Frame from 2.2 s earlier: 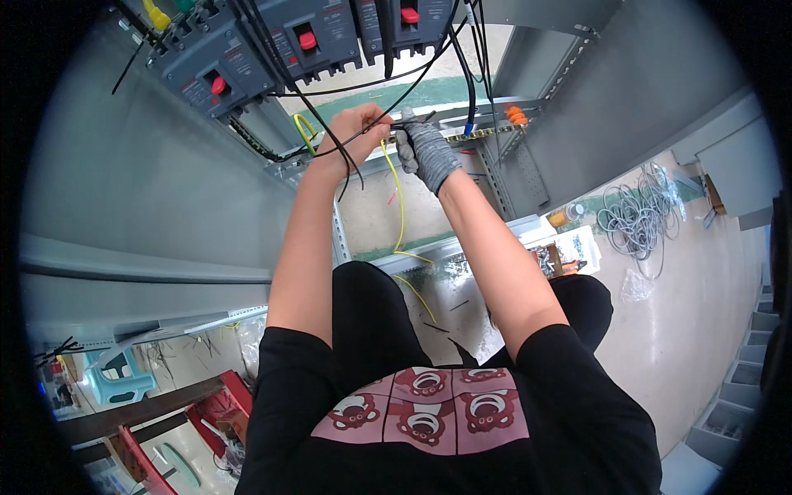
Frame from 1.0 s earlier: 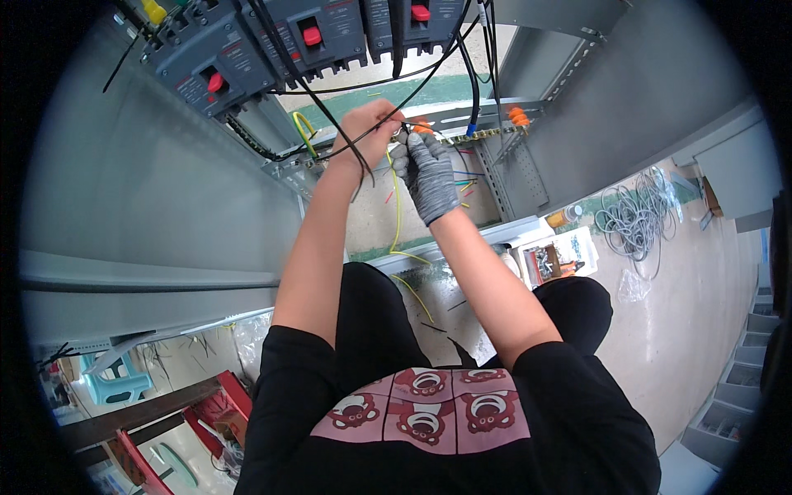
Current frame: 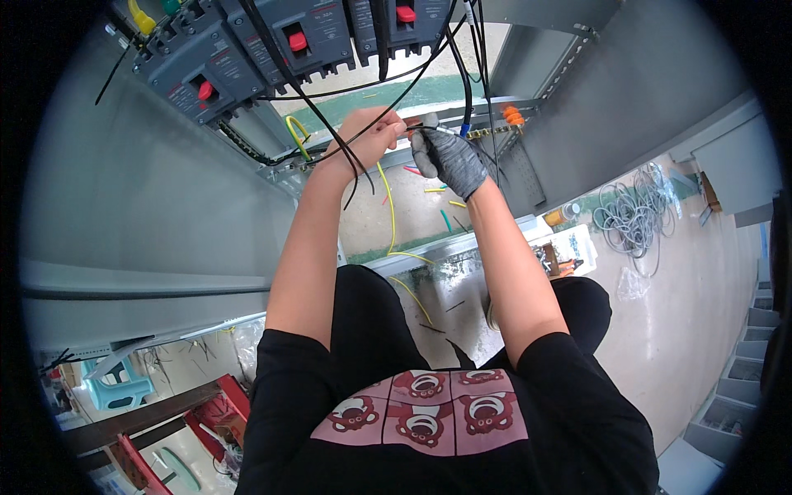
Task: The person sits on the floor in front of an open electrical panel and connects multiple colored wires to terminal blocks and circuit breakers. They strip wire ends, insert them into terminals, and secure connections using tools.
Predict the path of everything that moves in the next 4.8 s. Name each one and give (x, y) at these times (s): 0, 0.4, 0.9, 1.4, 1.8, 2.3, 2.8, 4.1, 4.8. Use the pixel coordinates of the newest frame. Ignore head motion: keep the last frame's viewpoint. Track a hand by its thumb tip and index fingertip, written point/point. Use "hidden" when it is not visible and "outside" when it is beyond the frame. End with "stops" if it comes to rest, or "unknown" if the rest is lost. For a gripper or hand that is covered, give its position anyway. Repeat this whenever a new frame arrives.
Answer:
black wire with spiral wrap: (411, 127) (407, 123) (411, 125) (418, 126) (418, 130) (421, 131) (423, 127) (432, 126) (428, 120)
left hand: (400, 129)/(397, 133) (397, 120)/(401, 117) (406, 130)/(401, 123) (407, 132)/(405, 129) (412, 134)/(414, 124) (414, 131)/(416, 131) (423, 132)/(420, 126) (428, 132)/(424, 131) (421, 121)/(424, 118)
right hand: (421, 119)/(407, 138) (418, 131)/(414, 127) (428, 132)/(426, 125) (441, 124)/(428, 134) (438, 133)/(438, 126) (431, 118)/(422, 136) (454, 126)/(449, 128) (453, 117)/(438, 140) (442, 129)/(439, 127)

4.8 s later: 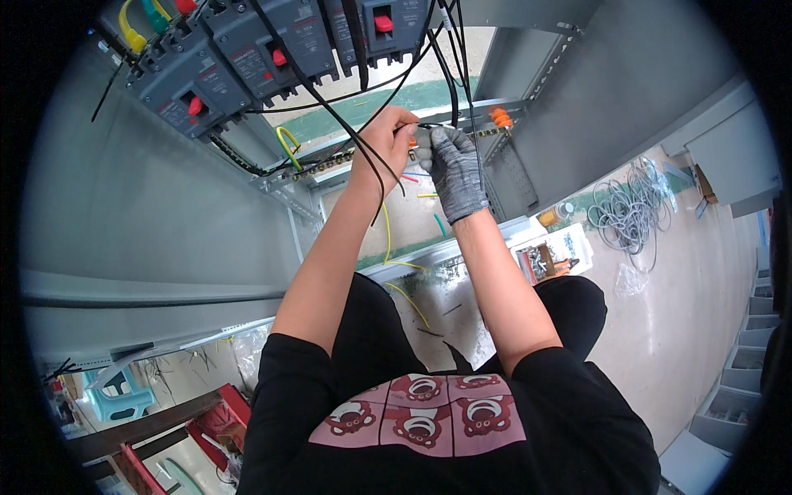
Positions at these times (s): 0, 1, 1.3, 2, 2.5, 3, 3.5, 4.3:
black wire with spiral wrap: (418, 125) (428, 127) (423, 117) (384, 121) (374, 128) (377, 152) (390, 152) (387, 143)
left hand: (411, 127)/(414, 123) (418, 128)/(419, 123) (420, 123)/(420, 114) (344, 133)/(345, 128) (355, 135)/(353, 133) (348, 160)/(347, 145) (344, 191)/(328, 173) (355, 151)/(364, 153)
right hand: (432, 134)/(429, 132) (436, 122)/(428, 127) (439, 119)/(424, 120) (423, 111)/(412, 118) (366, 154)/(369, 149) (338, 488)/(284, 467) (342, 466)/(307, 435) (419, 151)/(421, 146)

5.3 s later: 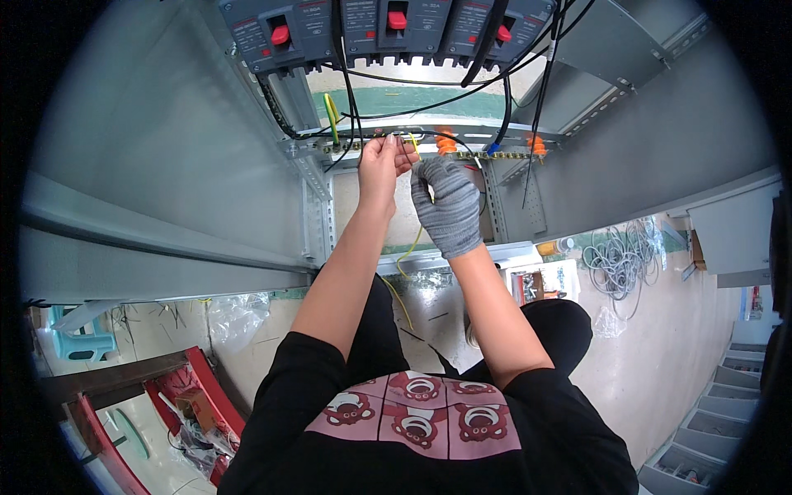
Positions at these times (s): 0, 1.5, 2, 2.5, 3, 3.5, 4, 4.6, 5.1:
black wire with spiral wrap: (423, 132) (423, 131) (416, 145) (422, 146) (420, 145) (418, 142) (414, 142) (412, 147) (414, 149)
thin yellow-green wire: (420, 230) (430, 234) (417, 208) (413, 215) (412, 217) (410, 213) (407, 211) (404, 209) (426, 197)
left hand: (391, 137)/(403, 142) (400, 142)/(408, 140) (404, 152)/(406, 149) (410, 178)/(407, 171) (410, 180)/(411, 175) (409, 173)/(410, 169) (407, 170)/(410, 169) (403, 158)/(406, 153) (385, 155)/(388, 153)
right hand: (420, 183)/(419, 170) (413, 155)/(415, 148) (434, 110)/(429, 102) (414, 116)/(417, 116) (415, 113)/(416, 117) (415, 113)/(421, 120) (413, 112)/(421, 120) (417, 119)/(417, 121) (412, 118)/(411, 120)

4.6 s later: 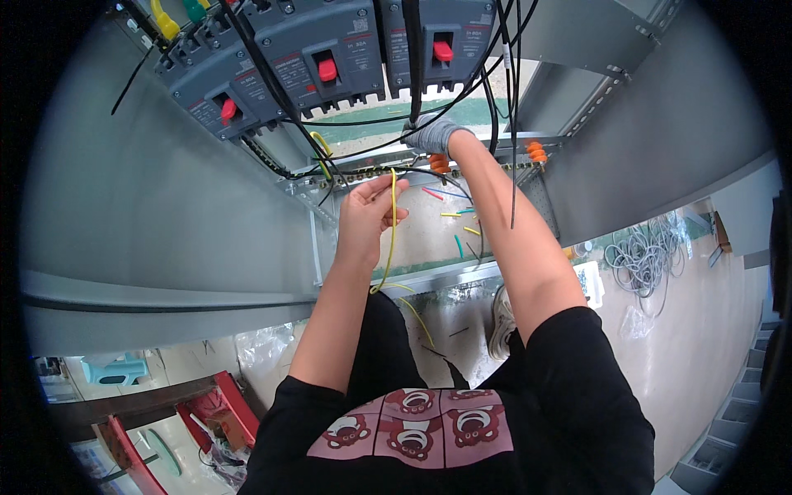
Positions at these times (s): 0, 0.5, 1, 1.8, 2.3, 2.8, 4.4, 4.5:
thin yellow-green wire: (392, 243) (409, 226) stops
left hand: (398, 185)/(402, 179) (378, 185)/(383, 181) (389, 208)/(393, 194) (390, 218)/(395, 202) (383, 219)/(388, 202) (386, 208)/(390, 197) (394, 175)/(396, 169) (395, 174)/(396, 168)
right hand: (414, 140)/(415, 142) (408, 139)/(409, 141) (408, 139)/(412, 142) (405, 135)/(416, 141) (408, 135)/(420, 145) (410, 136)/(419, 144) (399, 124)/(410, 126) (399, 125)/(411, 127)

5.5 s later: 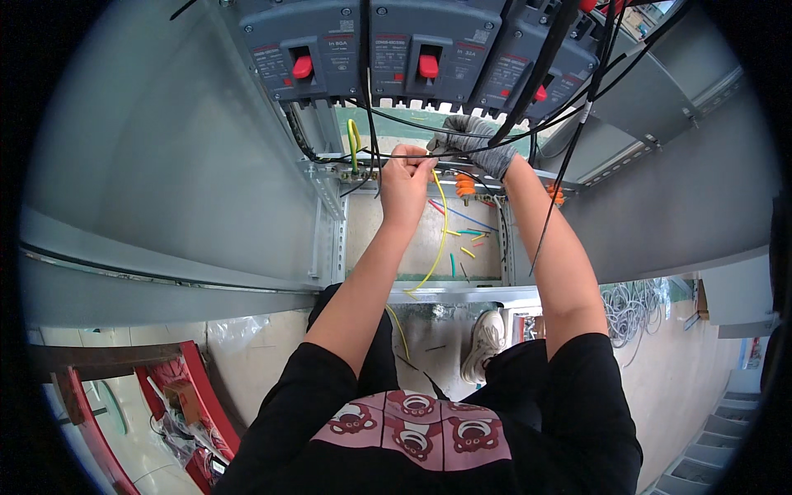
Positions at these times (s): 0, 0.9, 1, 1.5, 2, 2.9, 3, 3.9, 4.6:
right hand: (436, 139)/(436, 137) (434, 154)/(432, 148) (434, 154)/(432, 149) (436, 153)/(432, 147) (433, 154)/(431, 150) (436, 157)/(429, 145) (439, 157)/(434, 149) (436, 158)/(434, 149) (431, 159)/(433, 153)

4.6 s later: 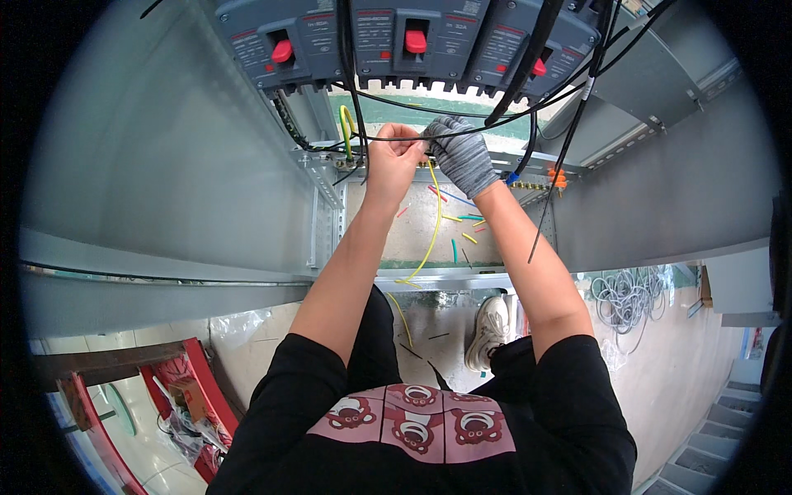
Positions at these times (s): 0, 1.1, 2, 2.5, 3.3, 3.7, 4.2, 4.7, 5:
black wire with spiral wrap: (428, 151) (426, 146) (423, 152) (427, 152) (430, 149) (421, 148) (425, 144) (434, 145) (412, 140)
thin yellow-green wire: (437, 225) (434, 237) (424, 245) (427, 238) (441, 233) (450, 244) (403, 321) stops
left hand: (423, 144)/(415, 136) (428, 122)/(432, 119) (426, 142)/(429, 136) (428, 146)/(431, 140) (425, 132)/(427, 122) (423, 132)/(420, 127) (420, 145)/(418, 142) (429, 137)/(429, 134) (386, 145)/(395, 134)
right hand: (428, 144)/(430, 137) (434, 142)/(437, 147) (429, 149)/(437, 158) (434, 154)/(432, 162) (438, 135)/(443, 126) (432, 157)/(430, 144) (431, 137)/(426, 128) (431, 140)/(436, 137) (432, 138)/(437, 135)

